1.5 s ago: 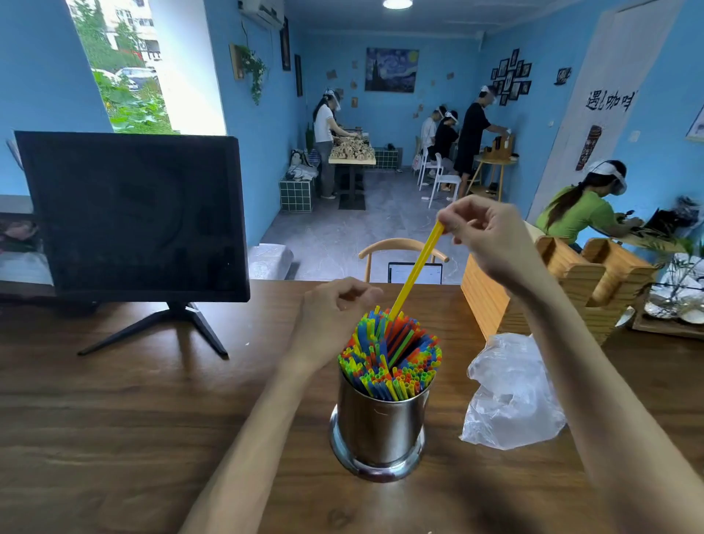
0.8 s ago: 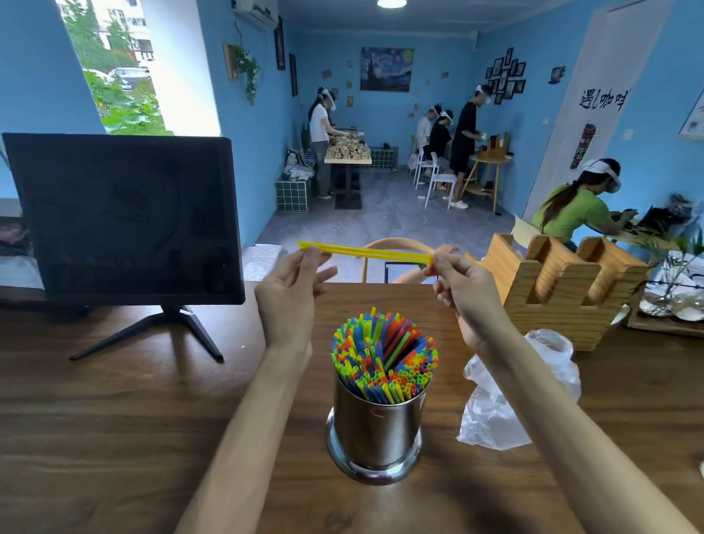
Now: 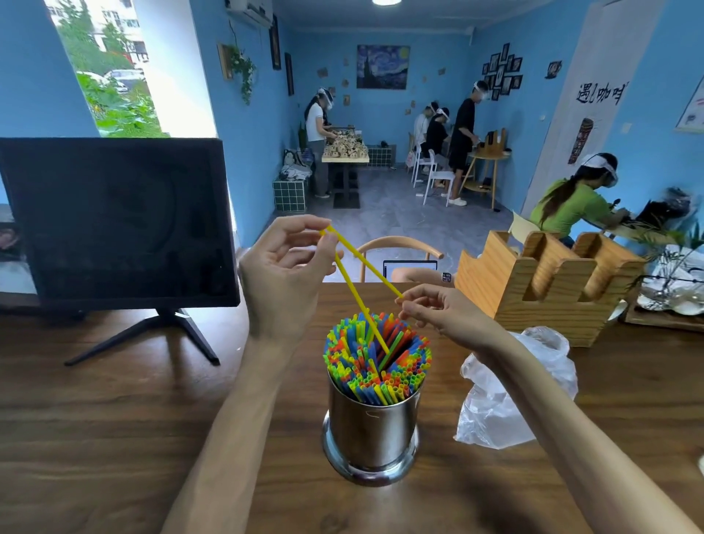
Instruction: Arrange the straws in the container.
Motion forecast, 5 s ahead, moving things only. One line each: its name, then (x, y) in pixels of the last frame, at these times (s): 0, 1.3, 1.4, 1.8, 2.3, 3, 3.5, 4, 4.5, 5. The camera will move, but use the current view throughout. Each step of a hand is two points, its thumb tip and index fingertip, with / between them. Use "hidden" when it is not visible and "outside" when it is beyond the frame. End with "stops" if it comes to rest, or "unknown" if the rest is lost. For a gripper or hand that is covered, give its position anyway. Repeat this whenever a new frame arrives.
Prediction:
pair of yellow straws: (361, 280) (369, 304) (366, 296) (373, 323) hidden hidden hidden hidden hidden hidden
yellow straw: hidden hidden hidden (386, 304) (421, 243) (335, 264) (347, 268) hidden hidden hidden
orange straw: hidden hidden hidden hidden hidden hidden (395, 307) (423, 254) (407, 265) (376, 300)
left hand: (332, 231)/(325, 223) (343, 238)/(342, 222) (337, 230)/(333, 213) (379, 291)/(384, 282) (382, 292)/(385, 277) (299, 233)/(280, 233) (319, 229)/(316, 221) (388, 302)/(384, 306) (373, 287)/(374, 261) (358, 252)/(345, 241)
right hand: (403, 303)/(397, 305) (384, 314)/(389, 319) (386, 313)/(390, 318) (391, 281)/(393, 285) (465, 190)/(458, 196) (395, 307)/(392, 303) (405, 284)/(403, 294) (489, 200)/(477, 211) (460, 252)/(447, 259) (392, 313)/(391, 329)

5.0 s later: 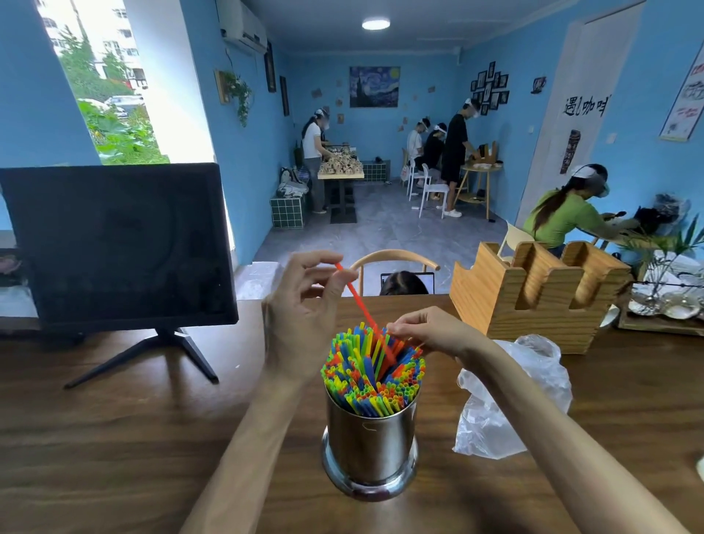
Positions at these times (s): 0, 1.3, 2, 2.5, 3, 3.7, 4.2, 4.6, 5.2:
yellow straw: hidden (375, 267) (362, 323) hidden hidden hidden hidden hidden hidden
orange straw: hidden hidden hidden (413, 343) (417, 263) (325, 336) (342, 298) (351, 304) hidden
left hand: (348, 268)/(336, 258) (331, 285)/(334, 269) (370, 306)/(366, 295) (372, 316)/(376, 306) (386, 319)/(393, 310) (319, 259)/(299, 247) (307, 265)/(310, 242) (351, 272)/(345, 248) (354, 337)/(358, 302)
right hand: (386, 325)/(385, 342) (449, 247)/(437, 260) (407, 326)/(413, 348) (410, 327)/(416, 338) (456, 197)/(444, 211) (386, 361)/(392, 354) (382, 352)/(390, 348) (410, 318)/(406, 317) (408, 339)/(409, 328)

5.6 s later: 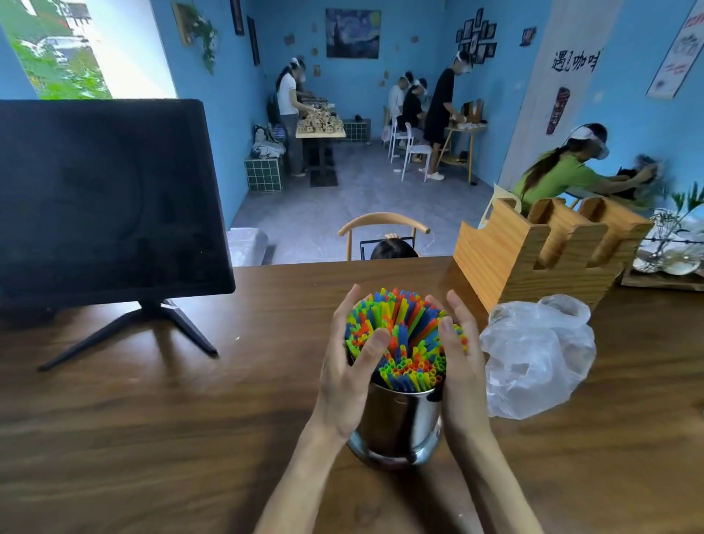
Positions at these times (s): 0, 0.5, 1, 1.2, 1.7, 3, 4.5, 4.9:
yellow straw: hidden hidden hidden hidden (366, 283) (439, 280) hidden hidden
green straw: hidden hidden hidden hidden hidden hidden (442, 245) (468, 274)
left hand: (393, 331)/(363, 286) (383, 329)/(350, 282) (373, 316)/(368, 287) (367, 282)/(378, 296) (371, 250)/(376, 255) (332, 349)/(359, 326) (344, 279)/(339, 261) (364, 333)/(355, 326)
right hand: (440, 317)/(446, 290) (431, 325)/(437, 295) (400, 329)/(385, 317) (418, 315)/(403, 301) (422, 307)/(407, 297) (485, 232)/(503, 196) (512, 229)/(495, 228) (495, 228)/(489, 210)

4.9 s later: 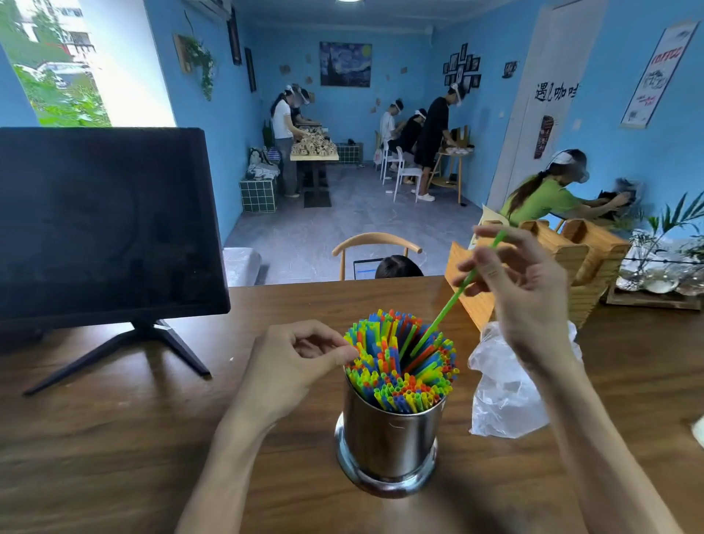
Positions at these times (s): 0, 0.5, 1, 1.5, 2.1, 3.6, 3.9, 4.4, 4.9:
orange straw: hidden hidden hidden (364, 263) (470, 270) hidden hidden hidden hidden
blue straw: hidden hidden hidden hidden hidden (406, 252) (438, 262) (416, 296) hidden
left hand: (359, 352)/(349, 345) (365, 350)/(351, 333) (352, 344)/(344, 320) (301, 177)/(285, 160) (351, 298)/(354, 296) (408, 277)/(408, 260) (374, 289)/(375, 290) (384, 316)/(380, 315) (363, 275)/(387, 270)
right hand: (481, 251)/(476, 234) (413, 306)/(396, 302) (412, 310)/(397, 308) (375, 316)/(360, 308) (511, 226)/(494, 237) (410, 242)/(389, 241) (452, 231)/(486, 201) (408, 299)/(412, 264) (397, 313)/(395, 307)

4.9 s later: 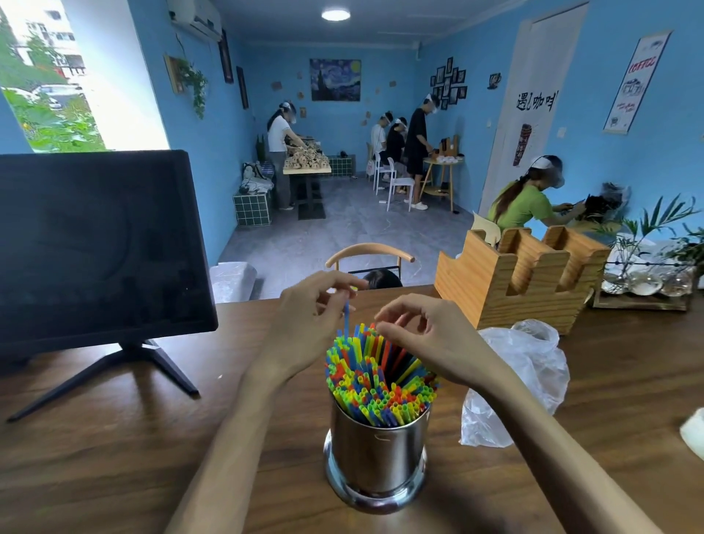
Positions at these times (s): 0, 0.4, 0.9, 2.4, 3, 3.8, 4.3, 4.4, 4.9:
blue straw: (347, 319) (360, 298) (386, 261) (411, 283) hidden hidden hidden hidden hidden
blue straw: hidden hidden hidden hidden (356, 312) (384, 311) hidden hidden hidden
blue straw: hidden hidden hidden hidden hidden hidden (349, 333) (351, 328) (371, 247)
left hand: (344, 289)/(366, 284) (355, 241)/(355, 227) (330, 266)/(324, 270) (362, 337)/(365, 333) (356, 268)/(362, 259) (374, 327)/(366, 331) (356, 312)/(360, 309) (358, 301)/(361, 293) (328, 183)/(320, 179)
right hand: (377, 326)/(376, 320) (352, 312)/(350, 313) (466, 243)/(467, 229) (432, 237)/(427, 224) (374, 338)/(372, 336) (379, 323)/(372, 299) (381, 314)/(373, 303) (384, 307)/(373, 299) (408, 294)/(391, 291)

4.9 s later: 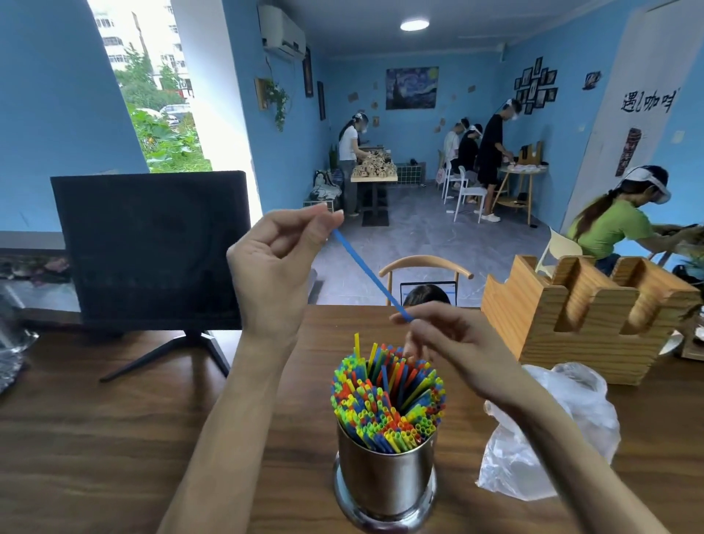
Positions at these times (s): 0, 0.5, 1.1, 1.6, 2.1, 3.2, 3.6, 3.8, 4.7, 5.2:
blue straw: (372, 275) (445, 307) hidden hidden hidden hidden hidden hidden hidden hidden
yellow straw: (356, 347) (358, 344) (346, 276) (413, 274) (406, 330) hidden hidden hidden hidden hidden
blue straw: hidden hidden hidden hidden hidden (355, 311) (349, 277) (357, 292) (414, 297) (434, 339)
left hand: (328, 216)/(322, 211) (370, 345)/(367, 340) (295, 233)/(282, 234) (358, 303)/(335, 296) (369, 351)/(359, 359) (350, 238)/(348, 219) (297, 231)/(289, 223) (304, 252)/(299, 249) (364, 312)/(373, 300) (370, 286)/(380, 275)
right hand: (411, 323)/(395, 317) (489, 258)/(477, 263) (389, 342)/(386, 337) (471, 247)/(456, 252) (413, 300)/(403, 307) (363, 328)/(356, 335) (393, 312)/(384, 306) (397, 322)/(390, 308) (398, 350)/(420, 264) (397, 346)/(394, 294)

